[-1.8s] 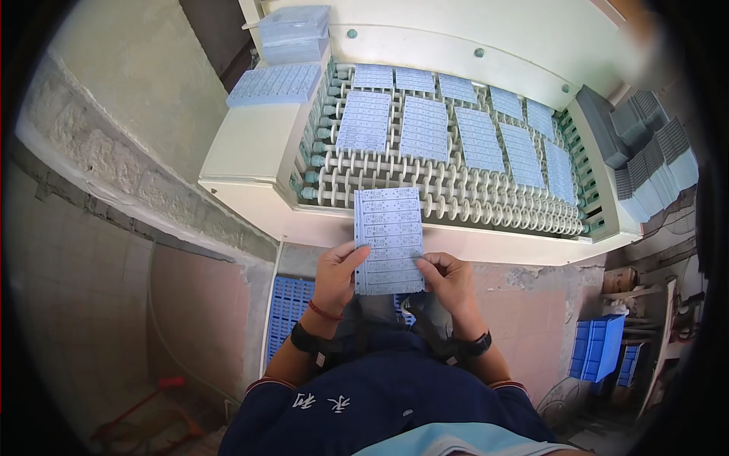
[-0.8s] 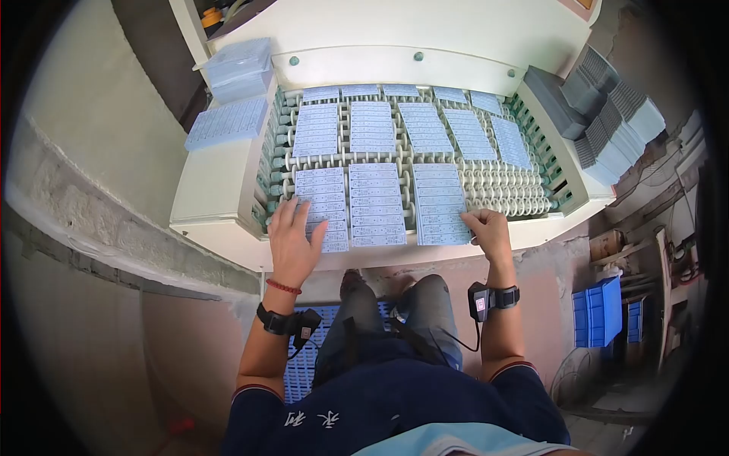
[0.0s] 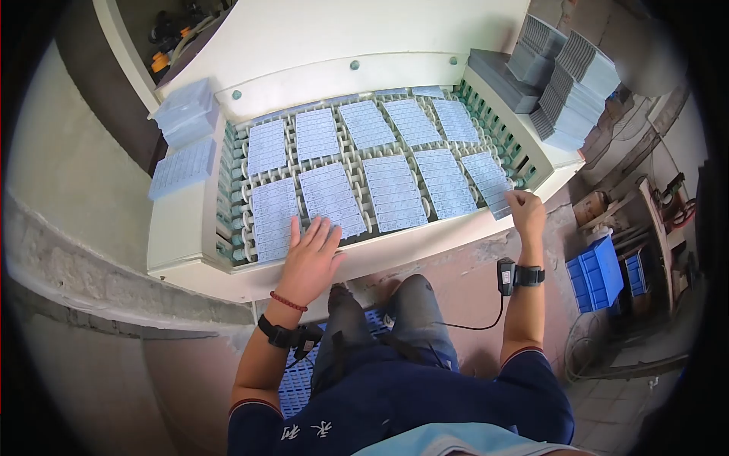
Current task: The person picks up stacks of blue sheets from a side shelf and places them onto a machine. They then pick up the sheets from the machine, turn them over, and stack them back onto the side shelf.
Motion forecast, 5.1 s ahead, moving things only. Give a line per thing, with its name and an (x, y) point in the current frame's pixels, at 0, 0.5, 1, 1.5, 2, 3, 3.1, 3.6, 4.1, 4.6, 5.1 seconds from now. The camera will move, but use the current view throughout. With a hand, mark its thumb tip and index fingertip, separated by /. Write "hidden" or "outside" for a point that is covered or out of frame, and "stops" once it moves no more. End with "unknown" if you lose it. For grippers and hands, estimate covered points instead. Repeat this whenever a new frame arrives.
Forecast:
blue printed sheet bunch: (489, 184) (481, 163) (471, 148) stops
blue printed sheet: (331, 202) (285, 133) stops
stack of blue printed sheets: (182, 169) (182, 169) (178, 170) (177, 177) (179, 242) stops
blue printed sheet bunch: hidden hidden hidden hidden hidden (229, 238) (261, 240) (289, 283) (269, 310) (272, 307) (297, 268)
blue printed sheet: hidden hidden hidden hidden hidden hidden hidden hidden (277, 238) (288, 216) (280, 185)
left hand: (342, 256)/(337, 230) (341, 261)/(332, 231) (223, 166)/(210, 151) (196, 194)/(190, 178) (187, 294)/(181, 267) (223, 316)/(186, 299) (228, 332)/(192, 313) (270, 299)/(277, 278) (248, 329)/(253, 305) (252, 327)/(256, 304) (290, 273)/(291, 256)
right hand: (508, 195)/(511, 194) (478, 182)/(481, 170) (464, 242)/(467, 236) (473, 259)/(475, 257) (362, 270)/(365, 264) (257, 229)/(258, 239) (292, 239)/(289, 247) (323, 289)/(328, 292) (345, 230)/(344, 237) (346, 213)/(349, 217) (365, 224)/(365, 233)

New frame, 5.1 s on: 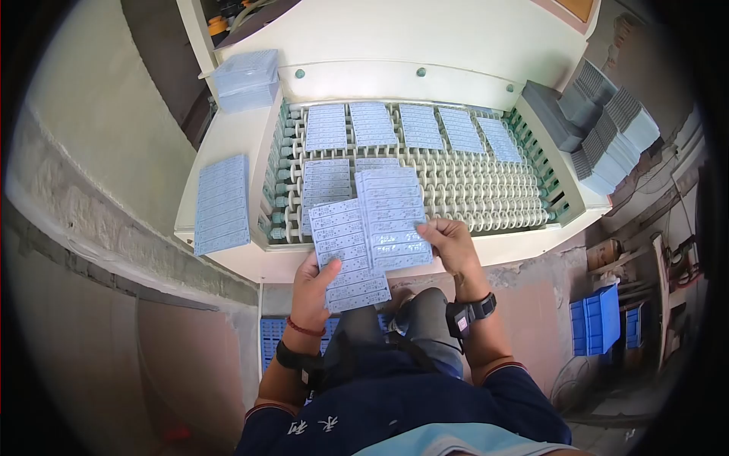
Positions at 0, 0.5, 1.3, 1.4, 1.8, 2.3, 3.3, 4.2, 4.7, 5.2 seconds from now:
stack of blue printed sheets: (222, 204) (222, 204) (222, 204) (222, 204) (222, 204) (222, 204) (222, 204) (326, 242) (363, 271) (356, 276)
blue printed sheet bunch: (346, 256) (366, 259) (370, 258) (355, 260) (352, 253) (391, 233) (494, 208) (518, 188) stops
blue printed sheet: (395, 219) (486, 184) (511, 139) stops
blue printed sheet: hidden hidden hidden hidden hidden (332, 242) (330, 178) stops
left hand: (339, 261)/(342, 244) (331, 270)/(336, 253) (334, 274)/(343, 259) (331, 271)/(341, 259) (335, 291)/(353, 284) (313, 268)/(326, 264) (220, 268)/(249, 260) (295, 290)/(313, 281) (347, 278)/(365, 261) (338, 285)/(354, 264)
right hand: (419, 226)/(415, 235) (501, 191)/(506, 200) (391, 284)/(389, 287) (382, 286)/(380, 289) (388, 277)/(384, 280) (414, 254)/(412, 260) (524, 233)/(520, 238) (361, 291)/(346, 277) (392, 301)/(383, 297) (517, 218)/(512, 223)

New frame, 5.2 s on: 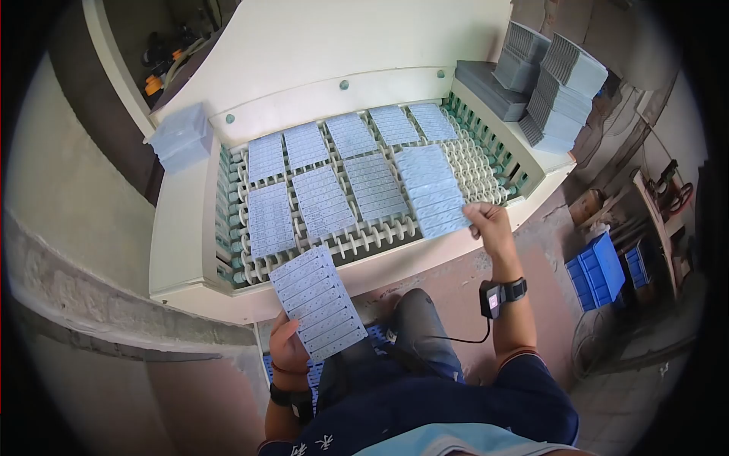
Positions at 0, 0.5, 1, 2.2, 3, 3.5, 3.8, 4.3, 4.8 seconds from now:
stack of blue printed sheets: (318, 302) (321, 308) (312, 312) (280, 345) (306, 313) (327, 301) (325, 307) (332, 314) (324, 309)
blue printed sheet: (435, 196) (415, 132) stops
blue printed sheet: hidden hidden hidden (278, 263) (369, 221) (334, 169) stops
blue printed sheet: hidden hidden hidden hidden hidden (399, 227) (451, 190) (474, 197) (440, 146)
left hand: (295, 316)/(308, 293) (303, 324)/(307, 302) (302, 327)/(300, 309) (246, 364)/(262, 341) (285, 332)/(289, 312) (317, 306)/(319, 293) (315, 312)/(317, 299) (304, 332)/(320, 311) (301, 332)/(310, 313)
right hand: (466, 207)/(463, 213) (424, 230)/(427, 222) (340, 311)/(345, 311) (324, 258)/(324, 261) (411, 215)/(416, 213) (425, 222)/(423, 227) (469, 186)/(472, 192) (497, 203)/(493, 209) (355, 307)/(355, 310)

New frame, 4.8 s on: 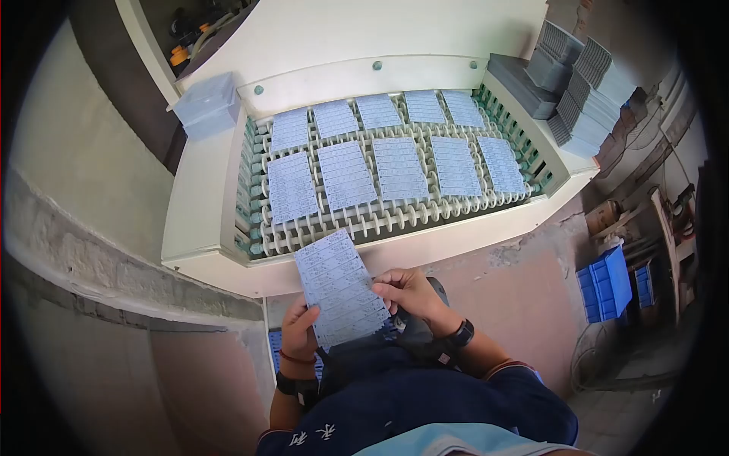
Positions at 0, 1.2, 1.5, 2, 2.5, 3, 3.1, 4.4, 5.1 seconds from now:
stack of blue printed sheets: (341, 287) (325, 281) (293, 289) (298, 287) (292, 276) (334, 263) (347, 258) (334, 265) (310, 275)
blue printed sheet: hidden (404, 230) (345, 247) (285, 213) stops
blue printed sheet: hidden hidden hidden hidden (365, 215) (396, 149) stops
blue printed sheet: hidden hidden hidden hidden hidden hidden hidden (506, 164) (496, 147)
left hand: (316, 309)/(327, 290) (307, 312)/(317, 297) (279, 324)/(282, 307) (284, 317)/(284, 303) (283, 300)/(284, 287) (319, 291)/(322, 277) (330, 287)/(333, 273) (324, 285)/(331, 276) (289, 291)/(301, 282)
right hand: (374, 288)/(373, 290) (432, 263)/(427, 268) (379, 269)/(378, 273) (339, 278)/(339, 286) (387, 223)/(388, 226) (394, 259)/(393, 255) (394, 263)/(392, 263) (523, 176)/(524, 177) (445, 247)/(447, 247)

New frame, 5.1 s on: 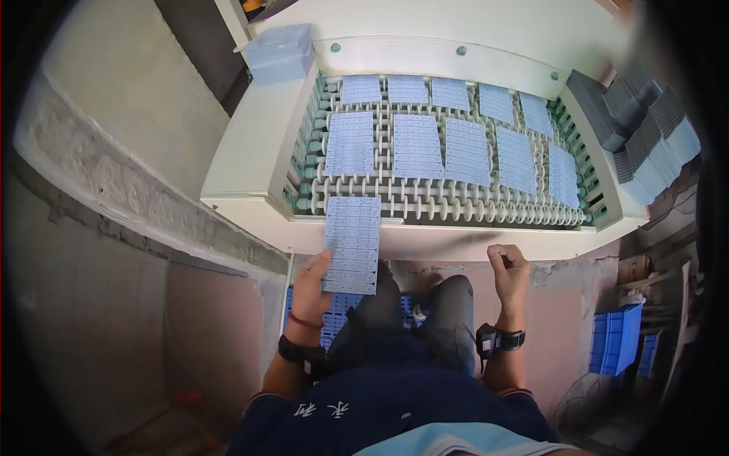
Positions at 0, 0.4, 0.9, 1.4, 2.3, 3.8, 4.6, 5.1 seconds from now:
stack of blue printed sheets: (352, 244) (347, 224) (349, 205) (356, 112) stops
left hand: (327, 255)/(341, 248) (326, 244)/(337, 231) (315, 237)/(329, 228) (317, 248)/(332, 246) (357, 263)/(368, 261) (367, 234)/(371, 240) (370, 235)/(379, 239) (376, 239)/(382, 240)
right hand: (491, 251)/(493, 251) (485, 261)/(486, 264) (488, 269)/(490, 270) (492, 272)/(490, 275) (521, 291)/(517, 289) (684, 142)/(694, 160) unknown

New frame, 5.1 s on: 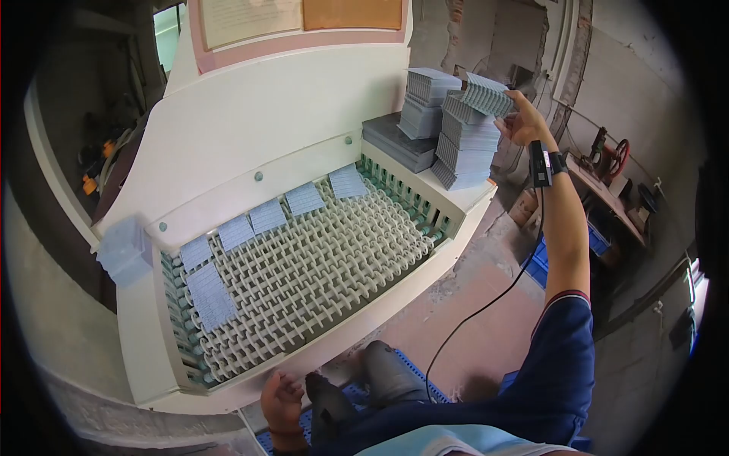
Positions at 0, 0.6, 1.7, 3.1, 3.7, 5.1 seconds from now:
stack of blue perforated sheets: (487, 96) (390, 166) (150, 356) stops
blue perforated sheet bunch: hidden hidden hidden (279, 386) (252, 411) (279, 371)
blue perforated sheet: hidden hidden hidden hidden (226, 359) (221, 333)
left hand: (274, 376)/(279, 374) (267, 386)/(274, 384) (152, 382)/(136, 381) (266, 409)/(261, 386) (248, 431)/(241, 410) (275, 387)/(266, 369)
right hand: (505, 93)/(502, 104) (436, 174)/(411, 172) (153, 363)/(168, 364) (314, 375)/(317, 374) (257, 356)/(261, 359) (340, 305)/(338, 310)

